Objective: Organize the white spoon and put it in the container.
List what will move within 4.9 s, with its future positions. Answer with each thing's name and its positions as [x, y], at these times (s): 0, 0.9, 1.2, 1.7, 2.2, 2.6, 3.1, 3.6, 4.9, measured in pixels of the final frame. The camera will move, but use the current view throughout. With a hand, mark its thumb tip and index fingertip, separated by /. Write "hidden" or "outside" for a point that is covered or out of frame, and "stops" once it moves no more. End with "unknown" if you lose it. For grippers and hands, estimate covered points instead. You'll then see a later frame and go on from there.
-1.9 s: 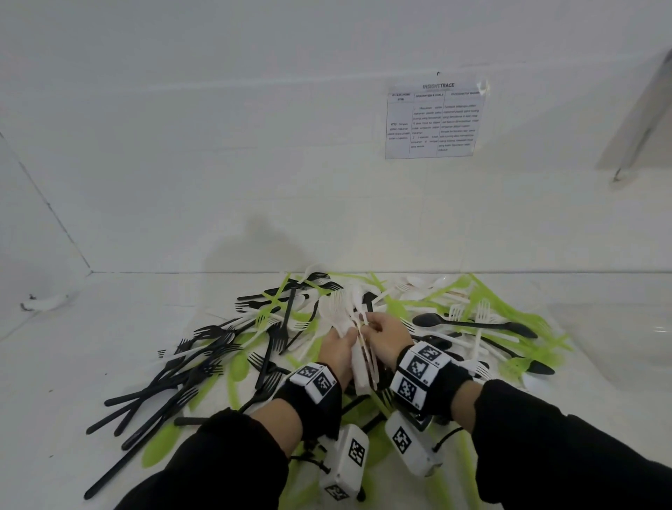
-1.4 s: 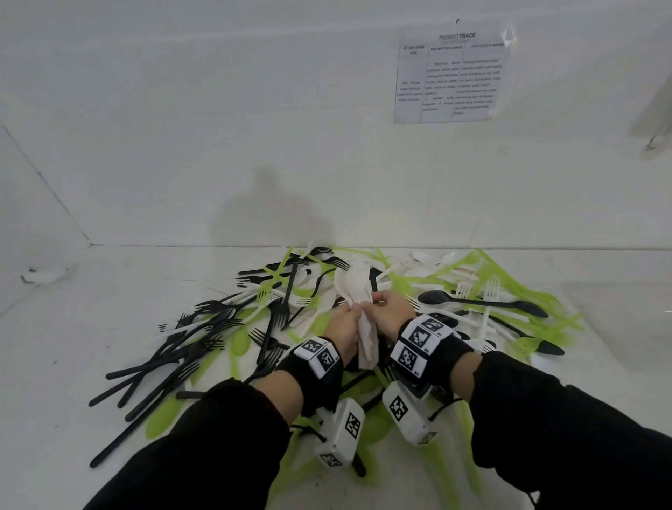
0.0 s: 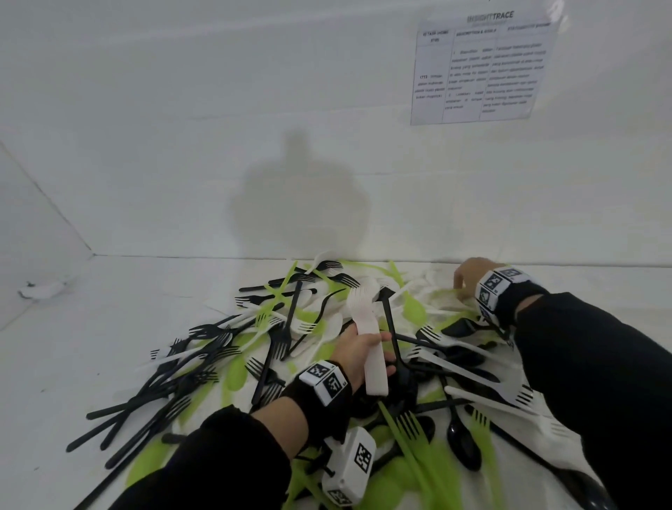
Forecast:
small bunch of white plastic spoons and forks: hidden hidden [433, 268] [433, 253] [462, 236] [448, 282] [447, 241] [407, 290] [400, 334]
left hand: [381, 338]/[380, 327] [383, 341]/[384, 335] [383, 342]/[381, 333] [383, 344]/[383, 338] [383, 348]/[383, 339] [383, 348]/[383, 339] [383, 349]/[383, 341] [383, 352]/[383, 343] [374, 321]/[372, 319]
right hand: [458, 292]/[455, 288] [456, 273]/[456, 273] [439, 277]/[448, 272] [430, 266]/[436, 264] [460, 227]/[459, 224] [456, 292]/[460, 277] [461, 248]/[462, 247] [411, 303]/[421, 296] [367, 331]/[385, 334]

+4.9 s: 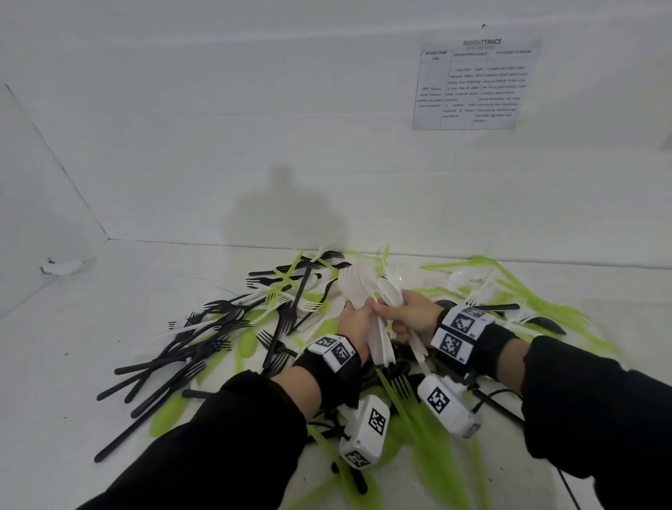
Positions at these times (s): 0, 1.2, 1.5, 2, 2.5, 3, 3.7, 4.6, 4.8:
bundle of white plastic cutlery: [370, 313] [376, 322] [373, 324] [377, 324] [375, 324] [374, 327] [371, 329] [346, 334] [347, 337]
small bunch of white plastic spoons and forks: [397, 307] [391, 328] [386, 333] [398, 333] [395, 333] [397, 337] [409, 312] [401, 347] [413, 336]
left hand: [374, 298]/[372, 298] [388, 323]/[382, 312] [380, 322]/[377, 312] [395, 326]/[387, 311] [383, 322]/[385, 310] [375, 326]/[379, 316] [382, 321]/[381, 319] [364, 325]/[357, 325] [365, 328]/[357, 329]
right hand: [369, 304]/[384, 307] [393, 320]/[392, 308] [398, 311]/[399, 301] [387, 313]/[387, 308] [386, 308]/[385, 314] [386, 318]/[377, 312] [402, 293]/[399, 288] [385, 353]/[403, 346] [397, 330]/[416, 338]

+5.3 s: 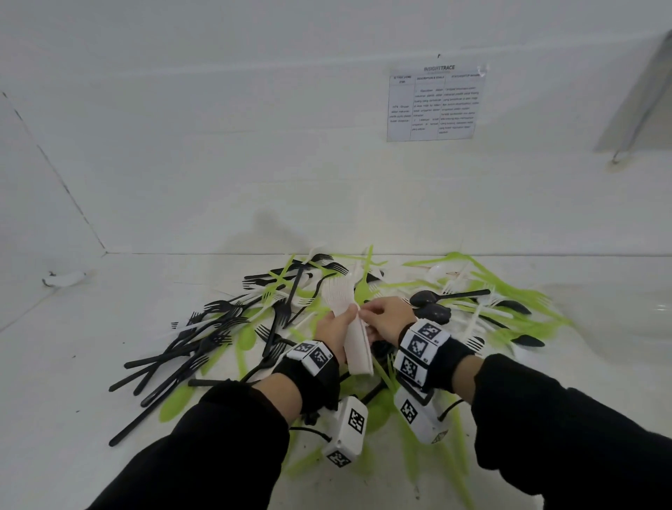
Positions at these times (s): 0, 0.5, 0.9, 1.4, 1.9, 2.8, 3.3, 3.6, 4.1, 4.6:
bundle of white plastic cutlery: [351, 324] [317, 321] [301, 329] [328, 325] [362, 328] [379, 335] [380, 323] [370, 315] [367, 315] [379, 313]
white plastic spoon: hidden hidden hidden hidden [459, 348] [445, 317] [468, 245] [441, 253] [436, 261] [440, 199]
left hand: [364, 308]/[356, 316] [333, 316]/[328, 312] [316, 320]/[309, 319] [343, 317]/[338, 316] [379, 325]/[373, 325] [393, 325]/[386, 326] [394, 315]/[387, 314] [385, 306]/[375, 302] [381, 307]/[370, 304] [386, 298]/[387, 305]
right hand: [355, 312]/[354, 318] [351, 305]/[358, 315] [354, 309]/[363, 303] [450, 281]/[449, 294] [474, 365]/[472, 369] [450, 335]/[446, 334] [466, 256]/[472, 252] [452, 260]/[448, 257] [440, 269]/[449, 276] [437, 215]/[434, 215]

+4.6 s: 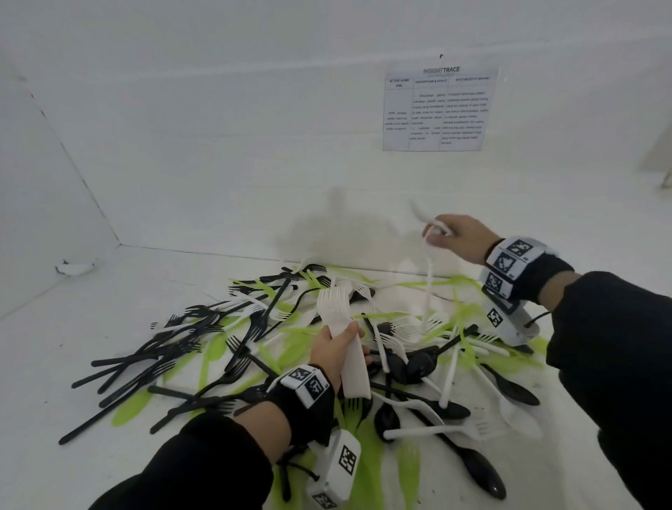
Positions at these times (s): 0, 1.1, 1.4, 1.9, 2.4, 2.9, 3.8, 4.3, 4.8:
bundle of white plastic cutlery: [346, 341] [342, 367] [337, 369] [330, 362] [341, 374] [342, 385] [341, 396] [338, 386] [288, 362]
white plastic spoon: [432, 219] [352, 358] [344, 351] hidden hidden hidden hidden hidden hidden
white plastic spoon: [509, 408] [509, 408] [509, 408] [497, 402] [484, 395] [473, 389] [474, 459] hidden hidden
white plastic fork: hidden hidden hidden hidden hidden hidden hidden [415, 332] [292, 344]
left hand: [357, 325]/[357, 333] [347, 349]/[349, 350] [344, 356]/[343, 350] [344, 356]/[341, 351] [357, 363]/[350, 360] [356, 373]/[350, 373] [356, 382]/[347, 383] [353, 373]/[347, 374] [298, 349]/[297, 342]
right hand: [426, 237]/[424, 236] [354, 357]/[358, 349] [343, 361]/[349, 350] [410, 346]/[398, 340] [503, 393]/[476, 388] [476, 383]/[465, 370] [485, 414]/[476, 405] [422, 343]/[419, 337] [291, 356]/[297, 353]

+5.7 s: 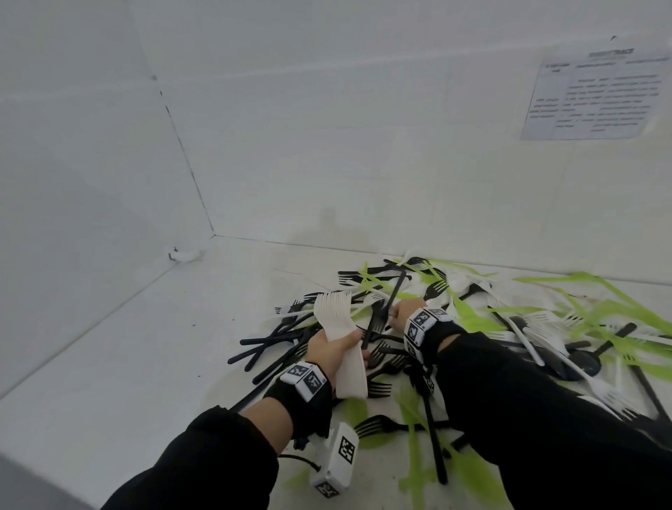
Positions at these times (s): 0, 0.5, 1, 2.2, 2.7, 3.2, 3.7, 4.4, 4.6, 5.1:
bundle of white plastic cutlery: [344, 343] [358, 332] [358, 335] [363, 328] [357, 331] [350, 321] [354, 315] [341, 313] [340, 314] [348, 309]
small bunch of white plastic spoons: hidden hidden [461, 325] [420, 292] [441, 280] [465, 267] [387, 270] [366, 279] [380, 264] [419, 225]
left hand: [361, 336]/[354, 335] [373, 323]/[364, 321] [374, 326]/[362, 322] [379, 321]/[371, 316] [375, 325]/[367, 324] [369, 317]/[358, 315] [378, 309]/[364, 310] [362, 306]/[350, 304] [360, 307]/[350, 305] [366, 300]/[358, 301]
right hand: [389, 313]/[394, 317] [412, 329]/[426, 320] [448, 306]/[450, 303] [422, 325]/[424, 314] [426, 310]/[429, 309] [473, 287]/[479, 292] [391, 285]/[394, 285] [376, 291]/[380, 293] [393, 276]/[395, 273] [415, 246]/[415, 250]

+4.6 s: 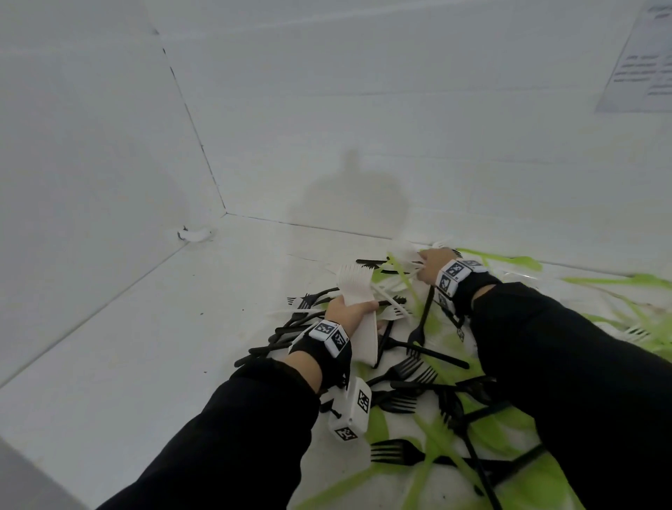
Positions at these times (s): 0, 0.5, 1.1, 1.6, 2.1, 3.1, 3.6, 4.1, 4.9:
bundle of white plastic cutlery: [360, 312] [369, 308] [392, 307] [402, 315] [410, 321] [420, 326] [424, 329] [448, 339] [525, 358]
small bunch of white plastic spoons: [406, 256] [457, 215] [439, 240] [439, 280] [456, 291] [459, 300] [456, 306] [472, 326] hidden
left hand: [383, 307]/[372, 303] [390, 299]/[380, 299] [410, 296]/[397, 293] [417, 303]/[406, 296] [431, 309]/[420, 304] [444, 315]/[426, 305] [442, 328]/[427, 314] [472, 344]/[457, 325] [518, 331]/[514, 336]
right hand: [421, 271]/[422, 267] [450, 239]/[449, 243] [425, 274]/[444, 248] [415, 304]/[429, 306] [426, 306]/[440, 313] [439, 312]/[442, 309] [455, 316]/[448, 321] [469, 327]/[474, 319] [525, 353]/[522, 337]

